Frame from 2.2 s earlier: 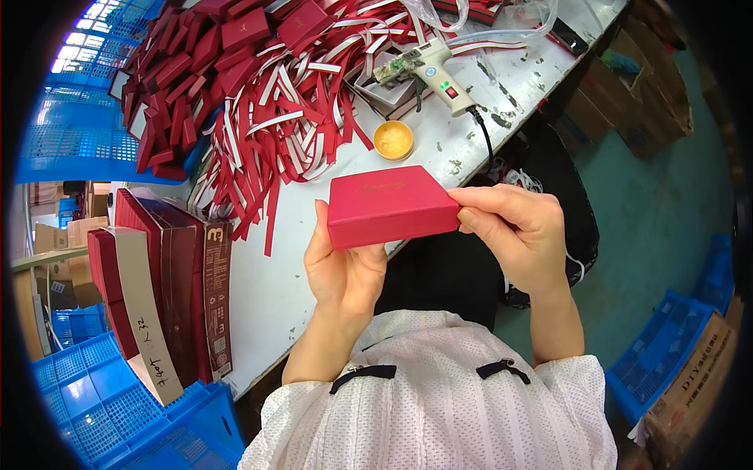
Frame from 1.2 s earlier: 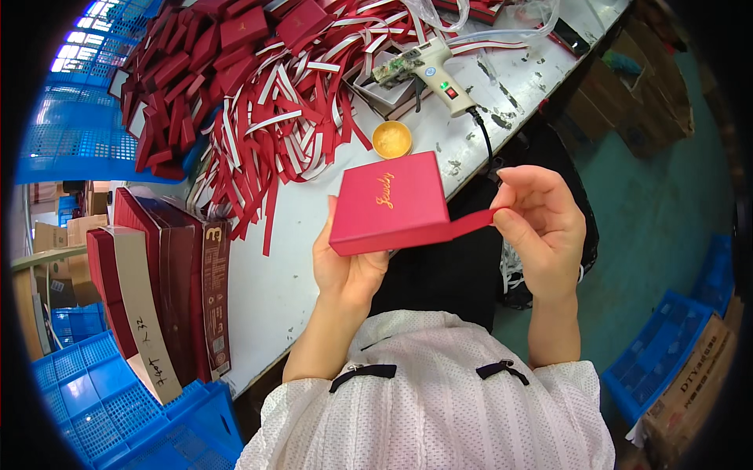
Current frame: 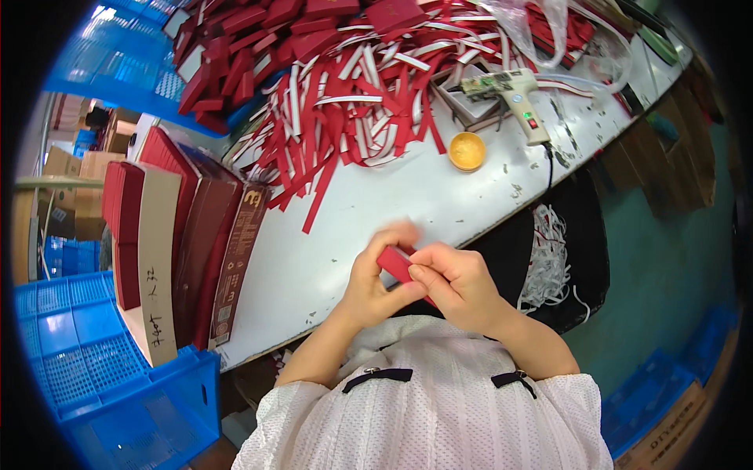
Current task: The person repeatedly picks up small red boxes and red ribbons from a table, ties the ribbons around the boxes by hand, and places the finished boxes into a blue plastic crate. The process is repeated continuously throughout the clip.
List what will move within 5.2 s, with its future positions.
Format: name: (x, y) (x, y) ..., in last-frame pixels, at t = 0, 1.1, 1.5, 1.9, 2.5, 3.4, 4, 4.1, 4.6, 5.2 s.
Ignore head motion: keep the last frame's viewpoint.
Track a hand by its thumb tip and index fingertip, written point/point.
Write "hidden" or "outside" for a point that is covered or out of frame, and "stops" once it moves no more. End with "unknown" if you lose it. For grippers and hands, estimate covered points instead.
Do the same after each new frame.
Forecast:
red jewelry box lid: (318, 43) (318, 43) (318, 43) (318, 43) (318, 43) (318, 43) (319, 51) (324, 50) (293, 56) (473, 208)
red ribbon strip: hidden (348, 189) (403, 233) (505, 283) (412, 243) (507, 280) (571, 260) (549, 250) (513, 266) (559, 181)
left hand: (416, 280)/(406, 233) (100, 286)/(101, 277) (387, 260)/(383, 239) (457, 229)/(469, 231) (472, 239)/(480, 241) (483, 294)/(500, 292) (316, 53)/(288, 65) (314, 54)/(288, 62) (291, 62)/(289, 57) (402, 238)/(445, 202)
right hand: (420, 268)/(418, 267) (375, 183)/(371, 180) (398, 261)/(426, 189) (521, 244)/(526, 225) (522, 240)/(521, 238) (514, 275)/(523, 253) (583, 254)/(544, 276) (553, 248)/(516, 271) (513, 252)/(485, 273) (518, 217)/(538, 210)

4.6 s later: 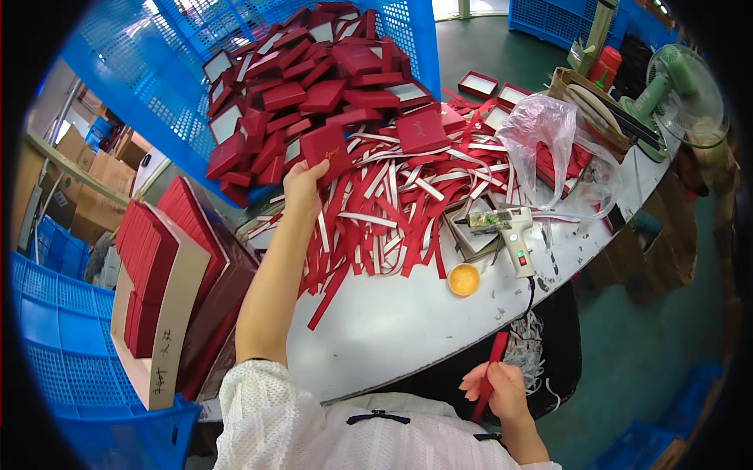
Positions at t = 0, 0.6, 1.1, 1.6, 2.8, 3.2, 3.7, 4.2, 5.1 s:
red jewelry box lid: (326, 153) (469, 343) (456, 329) (462, 341) (457, 335) (450, 314) (466, 328) (469, 326) (464, 319)
red ribbon strip: (491, 374) (535, 320) (478, 373) (480, 373) (506, 351) (480, 352) (478, 345) (480, 348) (482, 351)
left hand: (325, 162)/(324, 154) (416, 363)/(447, 333) (450, 354)/(463, 324) (450, 370)/(473, 344) (393, 330)/(423, 318) (427, 328)/(448, 306) (411, 313)/(443, 309) (436, 314)/(459, 306) (437, 322)/(462, 306)
right hand: (492, 363)/(467, 378) (499, 347)/(516, 341) (488, 394)/(489, 399) (489, 389)/(494, 399) (521, 345)/(519, 329) (493, 358)/(493, 343) (517, 341)/(517, 322) (496, 363)/(501, 341) (490, 354)/(499, 334)

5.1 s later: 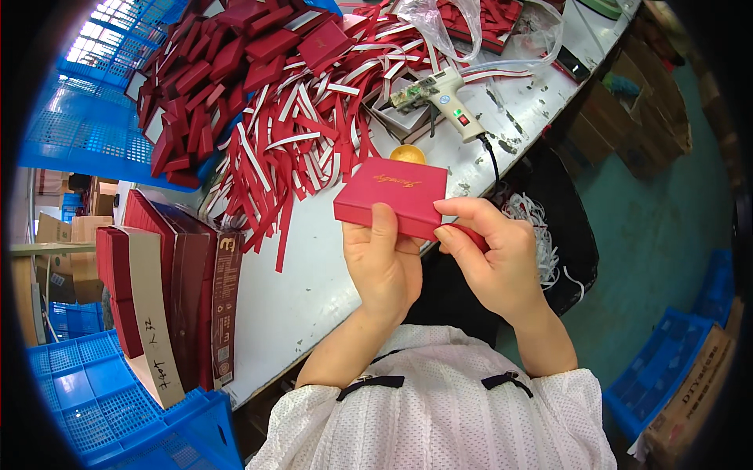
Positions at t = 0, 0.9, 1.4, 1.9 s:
red jewelry box lid: (392, 196) (393, 223) (410, 232) (407, 250)
red ribbon strip: (429, 230) (444, 225) (442, 241) (433, 255)
left hand: (354, 207)/(386, 183) (323, 221)/(351, 207) (368, 212)/(410, 196) (365, 222)/(405, 208)
right hand: (444, 233)/(444, 204) (487, 203)/(494, 171) (457, 238)/(465, 226) (471, 217)/(503, 165)

